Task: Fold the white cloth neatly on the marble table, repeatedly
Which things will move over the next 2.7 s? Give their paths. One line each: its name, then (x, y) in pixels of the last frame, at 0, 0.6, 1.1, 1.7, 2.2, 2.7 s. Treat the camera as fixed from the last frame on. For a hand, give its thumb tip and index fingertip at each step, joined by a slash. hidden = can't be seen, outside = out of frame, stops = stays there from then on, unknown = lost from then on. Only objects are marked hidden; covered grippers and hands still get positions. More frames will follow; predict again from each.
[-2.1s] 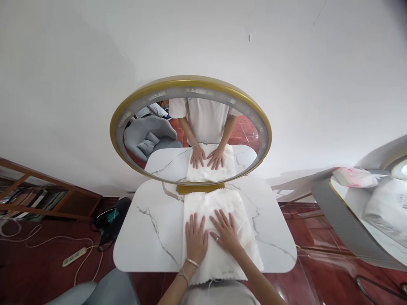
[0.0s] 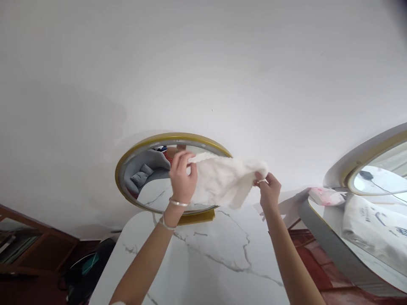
white cloth with zigzag edges: (223, 180) (213, 172) (183, 160) (209, 166) (217, 184) (213, 190)
left hand: (195, 160)/(196, 154) (218, 146)/(222, 147) (153, 145)/(156, 136) (217, 144)/(212, 141) (217, 184)/(226, 182) (211, 190)/(214, 188)
right hand: (257, 172)/(257, 176) (235, 168)/(236, 162) (183, 144)/(180, 135) (224, 156)/(227, 150) (212, 199)/(218, 192) (215, 195)/(217, 190)

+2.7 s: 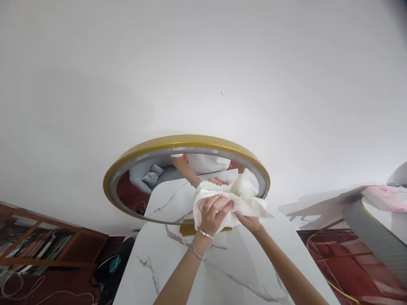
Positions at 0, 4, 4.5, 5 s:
white cloth with zigzag edges: (230, 199) hidden hidden (136, 185)

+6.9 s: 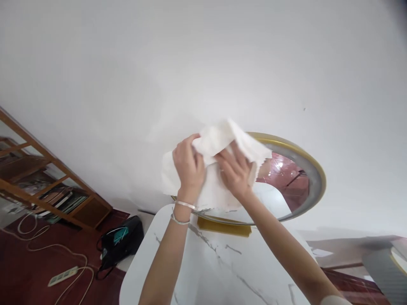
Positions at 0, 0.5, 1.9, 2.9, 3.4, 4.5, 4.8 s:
white cloth with zigzag edges: (215, 168) (278, 184) (251, 250) (251, 250) (255, 251) (286, 260) (294, 275)
left hand: (199, 149)/(200, 138) (324, 197)/(327, 188) (235, 258)/(244, 239) (235, 256)/(243, 239) (238, 258)/(244, 237) (233, 238)/(227, 240) (234, 248)/(227, 249)
right hand: (225, 162)/(215, 158) (280, 186)/(282, 180) (274, 271)/(272, 260) (273, 244)/(270, 246) (278, 242)/(274, 241) (351, 256)/(349, 252) (381, 282)/(382, 282)

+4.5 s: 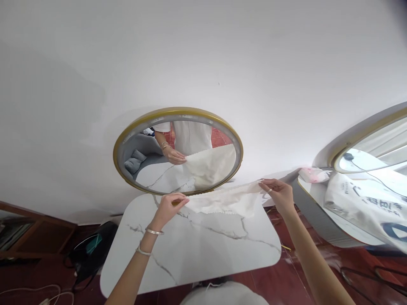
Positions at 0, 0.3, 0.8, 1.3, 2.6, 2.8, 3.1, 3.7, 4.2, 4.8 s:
white cloth with zigzag edges: (226, 201) (227, 206) (229, 245) (223, 242) (227, 214) (226, 213) (235, 210) (244, 218) (241, 206) (247, 238)
left hand: (189, 200)/(186, 204) (186, 204)/(182, 208) (180, 229)/(180, 237) (206, 218)/(207, 209) (218, 194)/(214, 190) (218, 193)/(214, 189) (227, 188)/(221, 183) (236, 198)/(236, 188) (241, 188)/(240, 180) (257, 256)/(254, 235)
right hand: (260, 184)/(262, 183) (269, 190)/(273, 191) (296, 227)/(294, 215) (235, 213)/(233, 209) (222, 195)/(216, 190) (220, 193)/(217, 188) (231, 189)/(231, 182) (248, 206)/(246, 195) (250, 211)/(248, 199) (259, 252)/(257, 233)

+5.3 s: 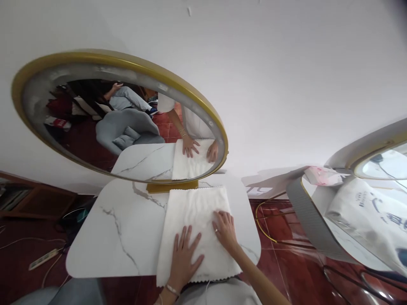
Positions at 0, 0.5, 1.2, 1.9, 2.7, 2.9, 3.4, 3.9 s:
white cloth with zigzag edges: (199, 234) (198, 229) (183, 224) (146, 221) (122, 216) (118, 220) (126, 215) (106, 247)
left hand: (200, 253)/(201, 235) (173, 195)/(172, 193) (172, 199)/(168, 188) (145, 189)/(146, 182) (116, 189)/(116, 183) (110, 197)/(113, 188) (129, 193)/(131, 184) (99, 231)/(101, 217)
right hand: (215, 223)/(213, 211) (217, 201)/(213, 198) (181, 206)/(180, 193) (147, 197)/(149, 184) (120, 193)/(121, 185) (123, 195)/(127, 186) (136, 189)/(140, 181) (98, 234)/(107, 213)

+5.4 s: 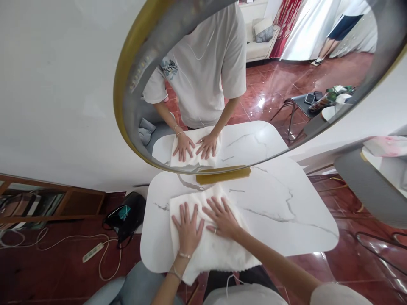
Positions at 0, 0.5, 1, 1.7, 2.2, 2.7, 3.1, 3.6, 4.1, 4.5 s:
white cloth with zigzag edges: (207, 233) (228, 214) (257, 219) (220, 234) (241, 230) (294, 219) (283, 197) (282, 202) (287, 204) (301, 198)
left hand: (200, 219)/(197, 205) (221, 194)/(219, 181) (253, 201)/(251, 185) (215, 250)/(217, 234) (231, 229)/(233, 214) (284, 217)/(289, 201) (270, 185)/(271, 174) (269, 200)/(267, 187) (255, 178)/(247, 173) (268, 171)/(268, 167)
right hand: (208, 228)/(202, 209) (229, 197)/(224, 185) (258, 201)/(255, 188) (221, 258)/(213, 235) (245, 238)/(239, 222) (291, 222)/(295, 207) (279, 185)/(285, 171) (287, 182)/(278, 180) (306, 181)/(305, 184) (310, 169)/(308, 171)

